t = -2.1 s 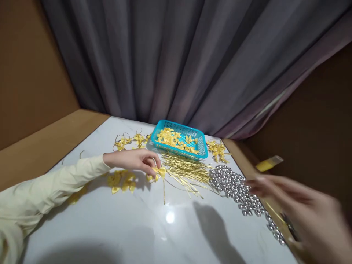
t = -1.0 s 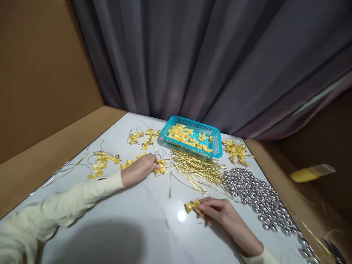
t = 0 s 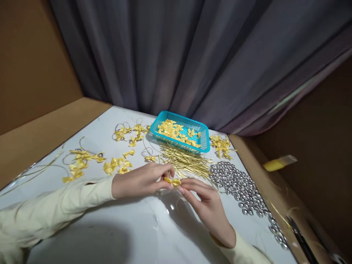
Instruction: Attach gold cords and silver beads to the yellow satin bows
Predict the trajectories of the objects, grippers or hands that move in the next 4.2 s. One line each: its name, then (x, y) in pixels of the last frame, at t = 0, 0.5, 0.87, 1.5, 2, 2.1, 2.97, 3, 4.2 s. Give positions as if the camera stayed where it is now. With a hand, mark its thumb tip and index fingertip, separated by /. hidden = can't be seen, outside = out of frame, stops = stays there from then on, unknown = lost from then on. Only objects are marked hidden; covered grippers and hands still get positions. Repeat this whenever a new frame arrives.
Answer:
yellow satin bow: (172, 182) (184, 184) (181, 185) (180, 187) (180, 188) stops
left hand: (172, 184)/(172, 178) (183, 187)/(185, 186) (181, 182)/(180, 187) (179, 184)/(179, 188) (180, 187)/(180, 191) (179, 188)/(180, 190) (179, 186)/(178, 193) (180, 186)/(177, 193) (180, 187)/(175, 196)
right hand: (181, 188)/(175, 189) (182, 200)/(175, 193) (186, 198)/(179, 194) (188, 195)/(182, 196) (189, 197)/(183, 200) (189, 197)/(183, 200) (189, 197)/(184, 202) (189, 197)/(184, 202) (184, 199)/(181, 210)

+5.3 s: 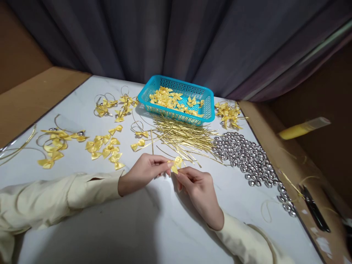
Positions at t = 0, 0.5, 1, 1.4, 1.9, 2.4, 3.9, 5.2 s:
left hand: (174, 164)/(170, 175) (175, 168)/(178, 171) (171, 168)/(176, 168) (171, 167)/(176, 169) (171, 167)/(176, 169) (172, 166)/(175, 169) (175, 161)/(171, 169) (176, 161)/(169, 173)

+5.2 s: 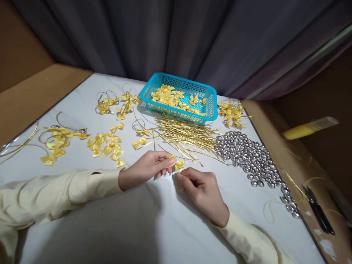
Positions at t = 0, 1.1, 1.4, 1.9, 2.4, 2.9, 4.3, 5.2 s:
yellow satin bow: (177, 163) (176, 161) (176, 162) (176, 163) (176, 163) (176, 161) (174, 156) (174, 157)
thin gold cord: (179, 188) (177, 187) (177, 187) (177, 188) (178, 187) (178, 186) (198, 202) (202, 212)
right hand: (179, 175)/(180, 188) (176, 171)/(175, 184) (176, 171)/(175, 183) (178, 172)/(176, 185) (178, 172)/(176, 185) (178, 171)/(177, 181) (183, 160)/(182, 169) (186, 160)/(189, 169)

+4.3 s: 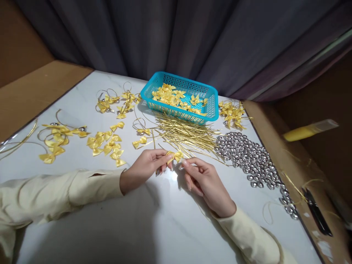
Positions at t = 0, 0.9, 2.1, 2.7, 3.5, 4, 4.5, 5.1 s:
yellow satin bow: (175, 156) (175, 157) (176, 158) (176, 161) (176, 163) (177, 162) (178, 161) (179, 165)
thin gold cord: (198, 202) (202, 213) hidden hidden hidden hidden hidden hidden
left hand: (175, 156)/(171, 168) (176, 156)/(171, 169) (176, 156)/(170, 170) (177, 159)/(164, 170) (177, 159)/(163, 170) (176, 160)/(165, 173) (176, 162)/(168, 176) (175, 168)/(173, 179)
right hand: (184, 160)/(183, 169) (187, 160)/(190, 169) (181, 171)/(181, 186) (181, 173)/(186, 191) (181, 174)/(185, 190) (180, 173)/(185, 190) (179, 171)/(179, 187) (178, 173)/(181, 191)

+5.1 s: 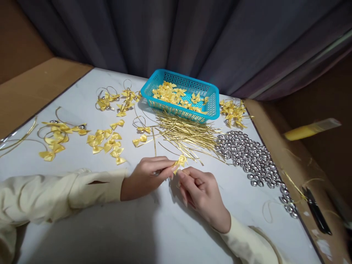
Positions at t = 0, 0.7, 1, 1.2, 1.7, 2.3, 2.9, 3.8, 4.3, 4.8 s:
left hand: (175, 166)/(173, 177) (177, 158)/(169, 172) (177, 156)/(169, 171) (177, 157)/(169, 172) (177, 158)/(169, 173) (177, 158)/(170, 172) (177, 158)/(170, 173) (177, 165)/(172, 179) (176, 167)/(181, 172) (179, 166)/(184, 171)
right hand: (178, 171)/(181, 190) (178, 171)/(174, 178) (180, 168)/(176, 176) (180, 169)/(177, 178) (182, 169)/(178, 178) (182, 169)/(180, 178) (182, 169)/(179, 178) (180, 170)/(177, 183) (180, 169)/(179, 181) (182, 171)/(178, 178)

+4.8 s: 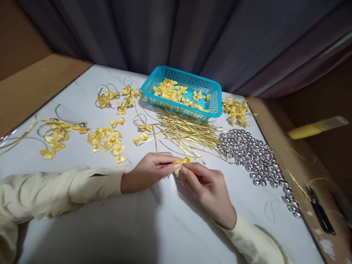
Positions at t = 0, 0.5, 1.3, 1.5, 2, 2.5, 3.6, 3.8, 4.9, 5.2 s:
yellow satin bow: (182, 163) (183, 162) (182, 162) (182, 163) (181, 164) (181, 161) (189, 161) (185, 161) (179, 172) (185, 173)
left hand: (180, 164)/(186, 170) (180, 164)/(188, 167) (178, 164)/(186, 166) (177, 165)/(186, 167) (180, 166)/(181, 172) (177, 164)/(181, 169) (182, 166)/(182, 165) (184, 171)/(188, 164) (182, 171)/(179, 179) (182, 168)/(179, 179)
right hand: (183, 170)/(180, 177) (184, 170)/(180, 179) (184, 171)/(179, 178) (183, 171)/(182, 184) (183, 171)/(182, 184) (183, 168)/(179, 176) (191, 171)/(188, 172) (191, 173)/(186, 175) (184, 165)/(185, 171) (191, 160)/(192, 166)

